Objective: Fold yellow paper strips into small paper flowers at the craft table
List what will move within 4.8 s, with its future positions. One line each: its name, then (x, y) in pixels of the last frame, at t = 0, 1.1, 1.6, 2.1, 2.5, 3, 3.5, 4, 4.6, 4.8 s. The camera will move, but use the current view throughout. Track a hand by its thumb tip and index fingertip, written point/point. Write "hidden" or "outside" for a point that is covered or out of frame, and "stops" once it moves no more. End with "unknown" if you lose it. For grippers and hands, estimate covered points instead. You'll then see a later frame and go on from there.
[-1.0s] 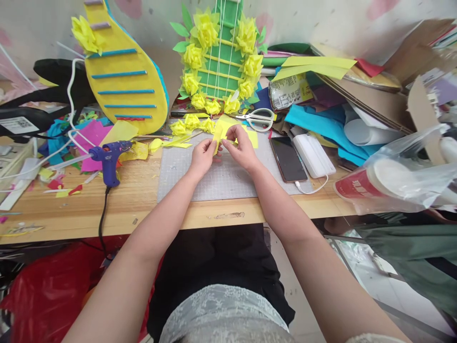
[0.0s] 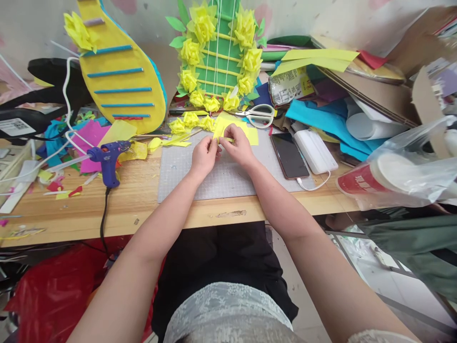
left hand: (216, 139)/(217, 147) (215, 132)/(219, 142) (211, 131)/(216, 140) (217, 135)/(219, 144) (216, 135)/(217, 144) (213, 136)/(214, 145) (217, 133)/(215, 145) (214, 134)/(216, 143) (212, 128)/(214, 141) (211, 128)/(214, 141)
right hand: (218, 138)/(224, 139) (220, 133)/(223, 137) (218, 136)/(217, 136) (220, 137)/(222, 141) (229, 129)/(229, 134) (216, 138)/(219, 141) (217, 136)/(219, 141) stops

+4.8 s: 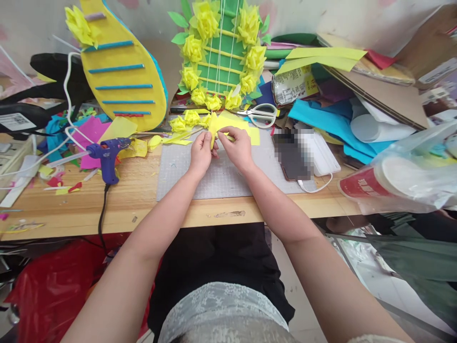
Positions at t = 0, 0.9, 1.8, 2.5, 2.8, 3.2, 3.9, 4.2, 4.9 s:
left hand: (211, 126)/(214, 139) (207, 127)/(211, 139) (211, 126)/(213, 140) (208, 129)/(208, 134) (210, 128)/(210, 133) (207, 129)/(208, 134) (212, 131)/(208, 135) (214, 131)/(212, 135) (205, 133)/(206, 138)

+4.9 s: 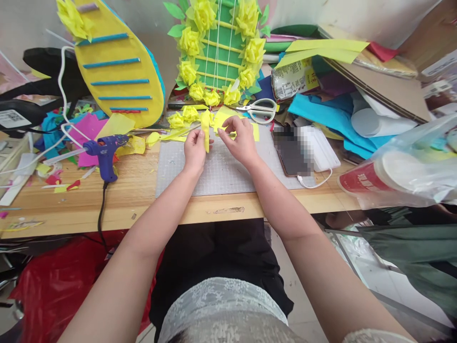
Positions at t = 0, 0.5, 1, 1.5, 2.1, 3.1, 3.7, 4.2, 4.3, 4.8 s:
left hand: (203, 129)/(204, 134) (210, 124)/(211, 134) (212, 128)/(209, 136) (215, 126)/(210, 136) (212, 127)/(211, 133) (207, 128)/(213, 131) (211, 128)/(213, 132) (206, 129)/(207, 132) (207, 129)/(208, 133) (210, 132)/(214, 132)
right hand: (216, 129)/(220, 128) (213, 133)/(214, 135) (217, 134)/(217, 137) (217, 135)/(215, 135) (216, 134)/(214, 136) (215, 136)/(211, 136) (216, 131)/(216, 135) (214, 137)/(216, 136) (213, 137)/(215, 139) (215, 134)/(221, 137)

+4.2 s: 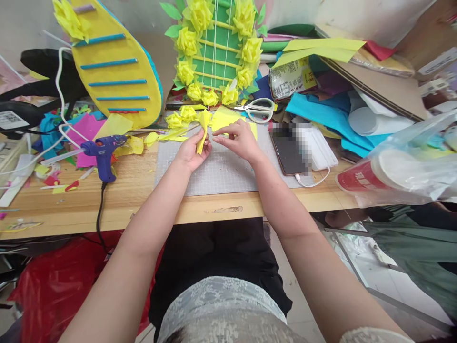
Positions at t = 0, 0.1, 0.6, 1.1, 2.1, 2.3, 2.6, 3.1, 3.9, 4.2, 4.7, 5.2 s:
left hand: (204, 128)/(205, 131) (205, 129)/(206, 132) (208, 132)/(212, 132) (210, 130)/(214, 131) (207, 128)/(212, 130) (207, 129)/(212, 132) stops

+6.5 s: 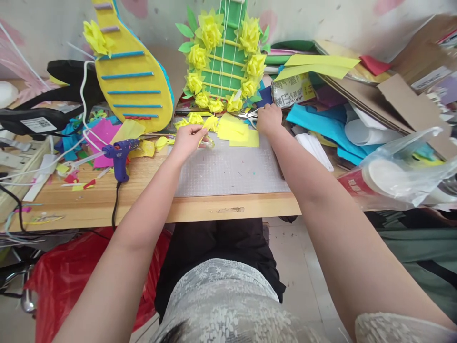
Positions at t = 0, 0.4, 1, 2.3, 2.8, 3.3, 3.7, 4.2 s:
folded yellow paper strip: (206, 126) (200, 129) (206, 128) (201, 125) (201, 128) (200, 132) (199, 133) (196, 133)
small spool of thin wire: (206, 142) (205, 144) (205, 147) (205, 143) (210, 138) (214, 140) (215, 139) (213, 136)
white-handled scissors: (251, 115) (261, 123) (230, 138) (261, 120) stops
left hand: (208, 129)/(209, 133) (202, 128)/(203, 131) (209, 134)/(207, 136) (201, 127)/(203, 132) (202, 124)/(203, 129) (207, 132)/(197, 125) (206, 135)/(194, 130) (208, 134)/(197, 132)
right hand: (256, 117)/(257, 115) (265, 131)/(268, 120) (233, 147)/(238, 137) (267, 127)/(270, 122) (210, 138)/(214, 133) (206, 143)/(210, 135) (207, 142)/(211, 136) (207, 141)/(211, 138)

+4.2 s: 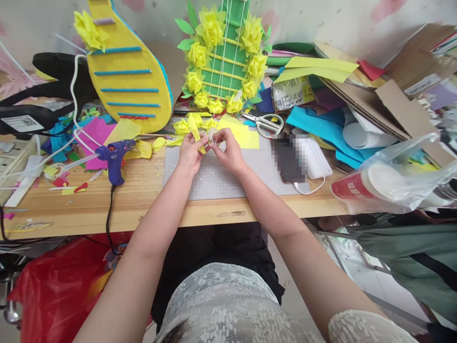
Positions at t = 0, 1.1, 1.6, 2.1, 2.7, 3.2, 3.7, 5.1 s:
folded yellow paper strip: (196, 134) (201, 135) (207, 139) (212, 142) (213, 143) (213, 145) (213, 143) (216, 140)
left hand: (209, 136)/(197, 133) (199, 133)/(198, 133) (207, 137)/(207, 136) (209, 134)/(217, 145) (218, 138)/(216, 147) (219, 142)/(217, 146) (220, 141)/(215, 146) (216, 144)/(215, 148)
right hand: (208, 143)/(211, 140) (207, 139)/(210, 138) (206, 139)/(216, 137) (208, 141)/(217, 134) (212, 136)/(219, 134) (213, 134)/(221, 133) (211, 135)/(223, 134) (219, 131)/(231, 128)

